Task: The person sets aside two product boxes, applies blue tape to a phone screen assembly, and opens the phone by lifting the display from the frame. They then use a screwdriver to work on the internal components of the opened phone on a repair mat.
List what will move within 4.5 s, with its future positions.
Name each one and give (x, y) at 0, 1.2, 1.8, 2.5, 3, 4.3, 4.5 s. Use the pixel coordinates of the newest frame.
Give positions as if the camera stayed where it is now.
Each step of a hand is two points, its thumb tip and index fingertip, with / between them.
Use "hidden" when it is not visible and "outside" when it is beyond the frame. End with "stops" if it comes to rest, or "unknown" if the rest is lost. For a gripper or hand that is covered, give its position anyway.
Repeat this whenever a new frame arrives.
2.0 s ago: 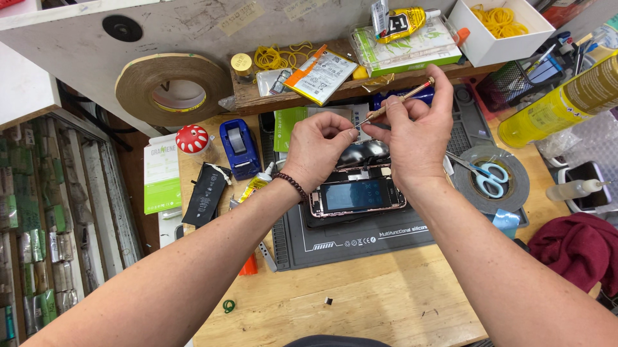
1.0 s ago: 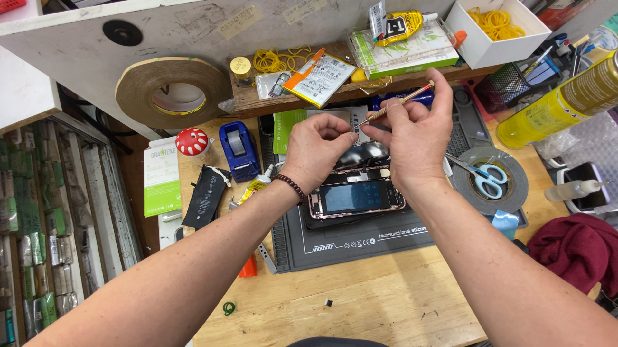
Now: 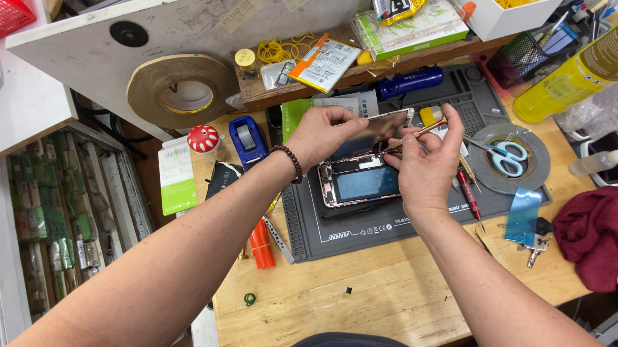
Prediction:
gold precision screwdriver: (413, 136) (414, 136) (412, 135) hidden hidden (472, 81) (470, 81)
phone display panel: (369, 136) (370, 134) (370, 134) (364, 135) (365, 136) (358, 144) (358, 144)
left hand: (364, 123)/(359, 131) (363, 113)/(358, 132) (364, 114)/(358, 132) (357, 117)/(359, 126) (360, 120)/(362, 129) (334, 127)/(337, 138) (333, 127)/(337, 137)
right hand: (405, 135)/(444, 107) (405, 137)/(443, 107) (403, 138)/(439, 105) (387, 135)/(388, 105) (391, 131)/(388, 107) (466, 84)/(496, 62) (466, 85)/(496, 62)

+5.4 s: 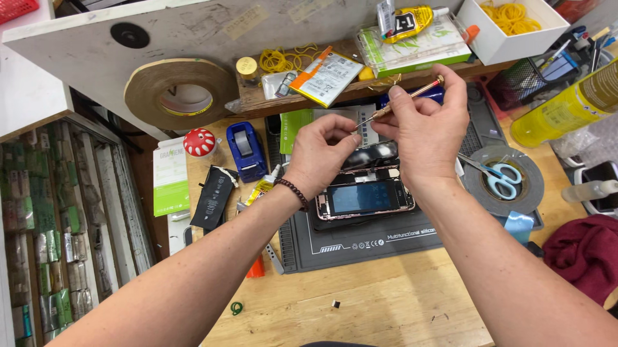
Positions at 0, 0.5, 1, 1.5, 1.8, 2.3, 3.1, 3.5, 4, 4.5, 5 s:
gold precision screwdriver: (404, 100) (403, 104) (403, 105) (403, 105) (403, 105) (403, 104) (408, 102) (410, 148) (391, 155) (389, 156) hidden
left hand: (358, 139)/(355, 131) (362, 139)/(357, 137) (362, 138)/(356, 139) (362, 138)/(357, 140) (362, 139)/(357, 140) (363, 138)/(356, 140) (361, 139)/(353, 138) (354, 128)/(349, 144) stops
right hand: (395, 91)/(431, 67) (397, 94)/(429, 70) (397, 94)/(429, 71) (397, 96)/(429, 71) (397, 96)/(429, 71) (396, 97)/(429, 71) (403, 93)/(436, 67) (397, 148)/(428, 110) (381, 159)/(397, 131) (378, 158)/(396, 129) (359, 163)/(363, 133)

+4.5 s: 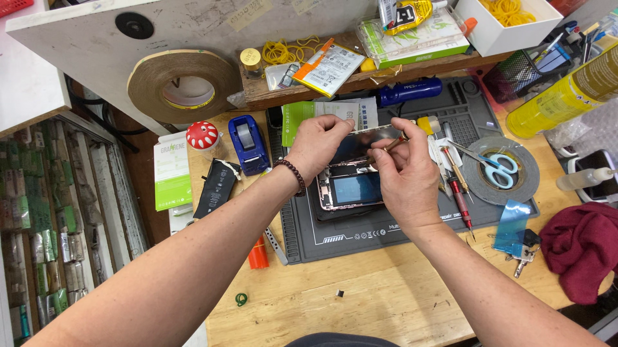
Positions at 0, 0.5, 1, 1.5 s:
right hand: (378, 150)/(394, 122) (359, 155)/(363, 124) (366, 151)/(365, 124) (357, 151)/(356, 122)

